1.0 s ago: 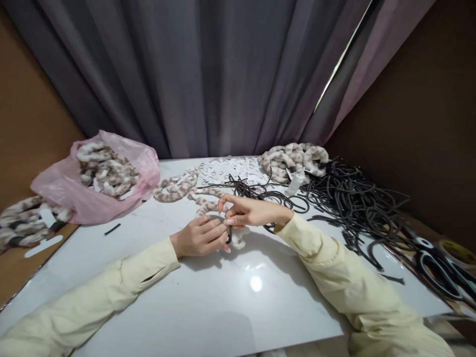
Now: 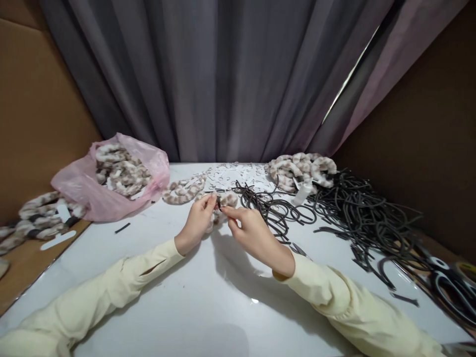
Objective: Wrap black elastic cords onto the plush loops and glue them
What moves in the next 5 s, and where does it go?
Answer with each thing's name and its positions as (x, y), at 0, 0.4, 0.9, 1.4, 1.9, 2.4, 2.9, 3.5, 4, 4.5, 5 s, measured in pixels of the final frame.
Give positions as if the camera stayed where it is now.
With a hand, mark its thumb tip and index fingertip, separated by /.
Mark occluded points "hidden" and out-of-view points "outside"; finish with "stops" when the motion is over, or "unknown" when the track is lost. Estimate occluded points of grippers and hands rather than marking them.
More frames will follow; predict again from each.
brown and white plush loop: (216, 214) (220, 212) (222, 211) (232, 216) (238, 221) (214, 222) (219, 217) (234, 210) (233, 210) (224, 211) (223, 222)
black elastic cord: (219, 203) (221, 207) (224, 210) (231, 215) (236, 218) (220, 205) (222, 204) (233, 217) (225, 217) (222, 212) (227, 214)
left hand: (218, 193)/(215, 208) (219, 194)/(216, 209) (222, 203)/(220, 215) (228, 210)/(223, 223) (234, 212)/(225, 228) (222, 196)/(217, 209) (219, 197)/(217, 204) (231, 211)/(226, 227) (222, 208)/(218, 222) (219, 202)/(213, 216) (227, 207)/(212, 223)
right hand: (231, 219)/(217, 220) (217, 217)/(219, 225) (236, 229)/(230, 230) (243, 212)/(241, 220) (237, 210)/(239, 220) (229, 218)/(222, 217) (225, 208)/(225, 214) (229, 220)/(233, 228) (218, 220)/(224, 237) (223, 218)/(225, 232) (237, 210)/(233, 215)

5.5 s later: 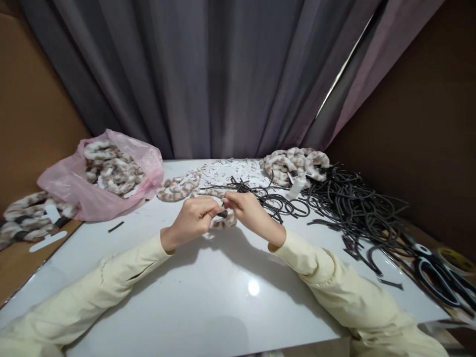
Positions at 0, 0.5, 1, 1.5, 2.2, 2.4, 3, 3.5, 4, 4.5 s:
brown and white plush loop: (222, 217) (222, 226) (218, 230) (228, 226) (221, 221) (219, 223) (216, 228) (220, 226) (215, 217) (213, 220)
black elastic cord: (223, 212) (228, 211) (228, 209) (234, 218) (223, 203) (222, 201) (221, 203) (225, 205) (219, 201) (224, 200)
left hand: (217, 207)/(212, 223) (220, 211)/(215, 224) (226, 209)/(211, 222) (229, 223)/(220, 232) (212, 203)/(220, 206) (212, 197)/(217, 206) (216, 202)/(212, 213) (222, 196)/(216, 211) (218, 192)/(215, 205) (220, 200)/(217, 210)
right hand: (227, 202)/(233, 209) (228, 197)/(233, 207) (229, 192)/(236, 205) (219, 204)/(230, 215) (223, 200)/(222, 197) (220, 211)/(221, 201) (224, 208)/(220, 212) (233, 198)/(221, 195) (216, 213)/(212, 204) (238, 204)/(231, 208)

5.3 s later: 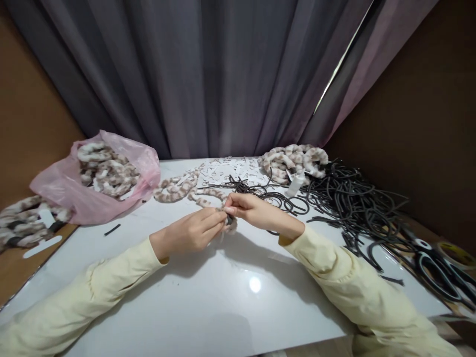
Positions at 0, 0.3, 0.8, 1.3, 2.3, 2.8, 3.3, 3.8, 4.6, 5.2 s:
brown and white plush loop: (229, 224) (229, 232) (216, 227) (207, 225) (208, 232) (206, 232) (205, 232) (208, 230) (210, 230) (215, 230)
black elastic cord: (229, 218) (229, 228) (228, 237) (224, 234) (226, 246) (220, 233) (218, 242) (220, 243) (223, 245) (224, 235)
left hand: (222, 229)/(223, 231) (217, 241)/(228, 246) (227, 237)/(223, 255) (219, 236)/(214, 251) (222, 254)/(213, 263) (216, 252)/(218, 256) (213, 250)/(216, 257) (220, 238)/(223, 233) (221, 239)/(222, 248) (220, 233)/(209, 245)
right hand: (224, 209)/(228, 213) (223, 218)/(228, 222) (235, 237)/(229, 243) (236, 241)/(231, 246) (220, 242)/(230, 236) (224, 240)/(218, 242) (224, 249)/(212, 244) (229, 241)/(217, 238) (230, 241)/(219, 241) (227, 235)/(221, 234)

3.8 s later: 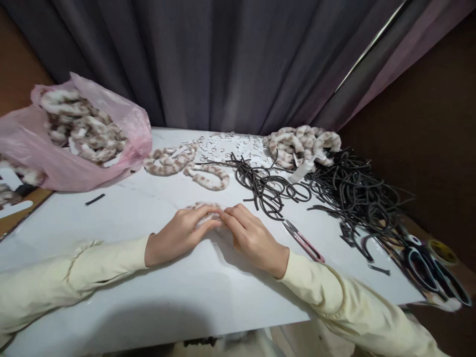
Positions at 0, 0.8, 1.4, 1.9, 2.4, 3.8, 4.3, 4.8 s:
brown and white plush loop: (206, 210) (209, 211) (214, 211) (213, 215) (214, 214) (217, 218) (204, 216) (204, 213)
black elastic cord: (219, 225) (222, 228) (224, 217) (225, 220) (225, 212) (227, 223) (227, 236) (224, 231)
left hand: (219, 220)/(222, 214) (220, 221)/(220, 229) (219, 215)/(207, 226) (220, 219)/(202, 229) (220, 214)/(206, 224) (223, 224)/(210, 235) (219, 240)/(213, 250) (212, 239)/(220, 238)
right hand: (229, 224)/(216, 219) (231, 224)/(217, 223) (227, 218)/(221, 216) (226, 219)/(224, 216) (217, 230)/(230, 232) (234, 229)/(229, 230) (221, 226)/(223, 233) (221, 228)/(220, 229)

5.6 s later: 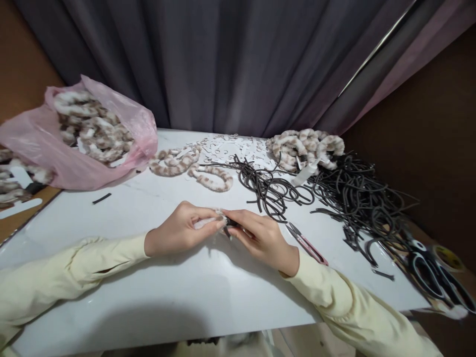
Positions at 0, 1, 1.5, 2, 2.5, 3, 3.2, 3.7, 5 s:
brown and white plush loop: (216, 219) (204, 209) (205, 205) (216, 207) (209, 207) (208, 206) (207, 205) (202, 211) (221, 218)
left hand: (222, 222)/(222, 231) (211, 236)/(225, 234) (216, 231)/(223, 229) (225, 224)/(226, 233) (222, 224)/(219, 233) (230, 231)/(230, 225) (224, 227)/(225, 232) (219, 229)/(223, 223) (226, 226)/(223, 233)
right hand: (232, 231)/(221, 212) (226, 236)/(218, 227) (228, 230)/(231, 225) (232, 231)/(230, 216) (232, 229)/(235, 199) (233, 233)/(227, 218) (231, 235)/(221, 224) (229, 233)/(221, 221) (236, 228)/(228, 229)

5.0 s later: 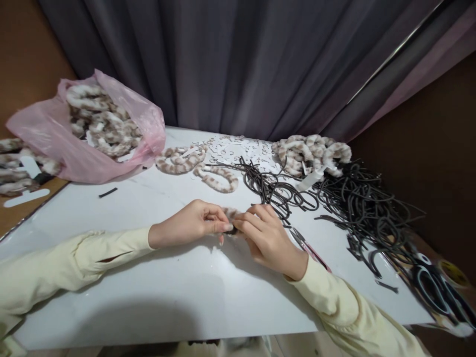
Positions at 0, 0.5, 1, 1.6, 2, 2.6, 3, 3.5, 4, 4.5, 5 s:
brown and white plush loop: (228, 219) (216, 232) (213, 234) (210, 239) (210, 241) (227, 229) (225, 225) (228, 228) (229, 226) (224, 227) (222, 237)
black elastic cord: (232, 230) (234, 231) (233, 226) (230, 233) (233, 235) (236, 233) (234, 226) (237, 234) (237, 231) (237, 230) (232, 241)
left hand: (233, 228)/(228, 234) (225, 228)/(234, 230) (224, 228)/(232, 234) (228, 231)/(230, 242) (234, 235)/(233, 248) (227, 239)/(224, 250) (225, 235)/(236, 228) (227, 241)/(242, 228) (227, 235)/(246, 225) (223, 234)/(243, 230) (223, 242)/(229, 240)
right hand: (242, 230)/(234, 231) (243, 231)/(237, 233) (242, 228)/(228, 224) (246, 234)/(228, 231) (241, 235)/(233, 240) (240, 234)/(234, 233) (233, 235)/(233, 226) (238, 241)/(239, 242) (238, 237)/(236, 236) (232, 235)/(231, 234) (233, 242)/(232, 247)

